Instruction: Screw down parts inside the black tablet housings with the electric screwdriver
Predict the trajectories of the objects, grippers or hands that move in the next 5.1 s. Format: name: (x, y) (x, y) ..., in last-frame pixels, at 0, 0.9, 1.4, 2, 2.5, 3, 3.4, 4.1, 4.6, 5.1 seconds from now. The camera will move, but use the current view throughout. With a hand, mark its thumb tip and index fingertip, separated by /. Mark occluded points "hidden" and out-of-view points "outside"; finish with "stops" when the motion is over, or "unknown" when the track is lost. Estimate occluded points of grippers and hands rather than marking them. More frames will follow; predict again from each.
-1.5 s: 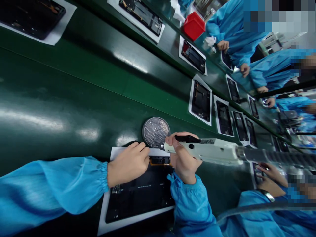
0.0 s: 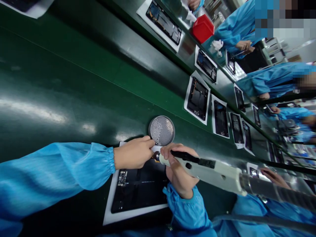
white electric screwdriver: (207, 171) (303, 192) (264, 161) (241, 141) (277, 157) (251, 155) (224, 153) (204, 149) (229, 173) (223, 176)
black tablet housing on white sheet: (141, 184) (142, 173) (132, 126) (103, 45) stops
black tablet housing on white sheet: (198, 99) (198, 99) (198, 99) (198, 99) (201, 89) (162, 187) (146, 184) stops
left hand: (149, 155)/(147, 156) (139, 148)/(142, 148) (134, 97)/(139, 101) (164, 99)/(164, 95) (190, 91)/(185, 88) (143, 158)/(153, 154) (141, 156)/(142, 159) (145, 156)/(144, 159) (153, 156)/(151, 157) (154, 159)/(152, 157)
right hand: (169, 155)/(174, 151) (266, 166)/(277, 164) unknown

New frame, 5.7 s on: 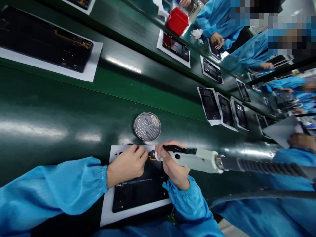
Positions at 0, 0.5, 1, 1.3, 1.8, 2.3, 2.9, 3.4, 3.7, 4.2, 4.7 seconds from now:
white electric screwdriver: (190, 159) (188, 160) (206, 156) (193, 140) (188, 139) (188, 139) (204, 152) (190, 158) (187, 158) (227, 152) (268, 145)
black tablet housing on white sheet: (141, 181) (141, 181) (141, 181) (141, 181) (141, 181) (141, 181) (141, 181) (141, 181) (141, 181) (141, 181) (146, 175)
left hand: (143, 160)/(141, 159) (142, 160)/(141, 158) (147, 166)/(149, 156) (148, 168)/(149, 154) (148, 170)/(149, 155) (149, 169)/(150, 155) (148, 168)/(149, 155) (147, 169)/(148, 156) (147, 168)/(147, 157) (142, 160)/(144, 154) (130, 150)/(136, 151)
right hand: (162, 151)/(164, 145) (159, 151)/(161, 147) (170, 144)/(175, 138) (162, 134)/(167, 128) (161, 133)/(165, 128) (160, 133)/(165, 129) (168, 142)/(173, 135) (160, 150)/(163, 144) (158, 150)/(160, 145) unknown

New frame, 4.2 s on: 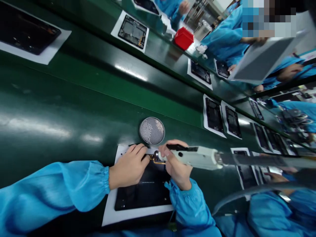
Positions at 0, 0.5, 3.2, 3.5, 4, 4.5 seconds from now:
white electric screwdriver: (230, 158) (270, 156) hidden hidden hidden (204, 132)
black tablet housing on white sheet: (143, 182) (151, 181) hidden hidden hidden hidden
left hand: (145, 163)/(147, 157) (135, 151)/(140, 153) unknown

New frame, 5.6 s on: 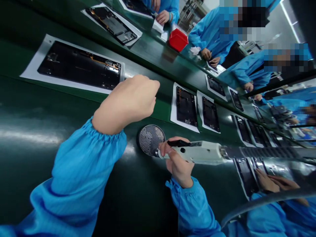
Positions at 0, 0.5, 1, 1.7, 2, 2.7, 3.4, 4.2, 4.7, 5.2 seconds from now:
white electric screwdriver: (195, 153) (193, 152) (253, 174) (266, 161) (288, 168) outside (239, 175) (210, 166) (197, 163) (198, 166)
black tablet housing on white sheet: (187, 107) (187, 107) (187, 107) (187, 107) (186, 101) (162, 205) (141, 193) stops
left hand: (148, 97)/(147, 99) (151, 122)/(151, 121) (150, 124)/(151, 125) (159, 106)/(154, 102) (173, 99)/(168, 99) (133, 179)/(137, 172) (130, 167)/(132, 167) (129, 159)/(131, 162) (142, 160)/(143, 159) (142, 167)/(141, 165)
right hand: (168, 147)/(172, 140) (166, 147)/(170, 142) (206, 154)/(214, 147) (237, 146)/(244, 142) (261, 151)/(271, 149) outside (197, 162)/(204, 154) (178, 160)/(183, 151) (167, 157)/(172, 149) unknown

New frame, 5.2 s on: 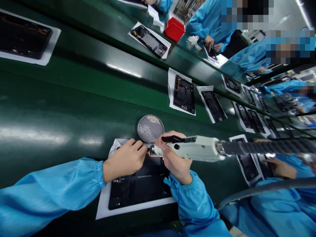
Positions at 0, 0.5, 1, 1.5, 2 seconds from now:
white electric screwdriver: (193, 147) (194, 149) (193, 150) (189, 150) (186, 151)
left hand: (142, 154)/(141, 153) (143, 157)/(143, 154) (143, 159)/(144, 153) (148, 167)/(146, 154) (148, 168)/(145, 154)

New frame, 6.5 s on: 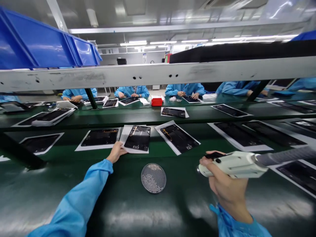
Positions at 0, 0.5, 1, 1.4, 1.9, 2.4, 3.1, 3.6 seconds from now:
white electric screwdriver: (232, 165) (289, 183) (304, 197) (201, 169) (182, 171) (180, 171) (181, 188) (178, 192)
black tablet housing on white sheet: (137, 138) (146, 133) (196, 231) outside stops
left hand: (128, 143)/(127, 142) (138, 127)/(139, 129) (158, 197)/(158, 203) (136, 213)/(137, 220) (142, 212)/(148, 218) (143, 210)/(149, 217) (157, 210)/(160, 213) (160, 217)/(159, 220)
right hand: (202, 158)/(209, 153) (232, 164)/(246, 161) (275, 179)/(284, 182) (177, 170)/(179, 164) (166, 174)/(168, 169) (165, 174)/(168, 170) (162, 191)/(161, 183) (160, 193)/(159, 186)

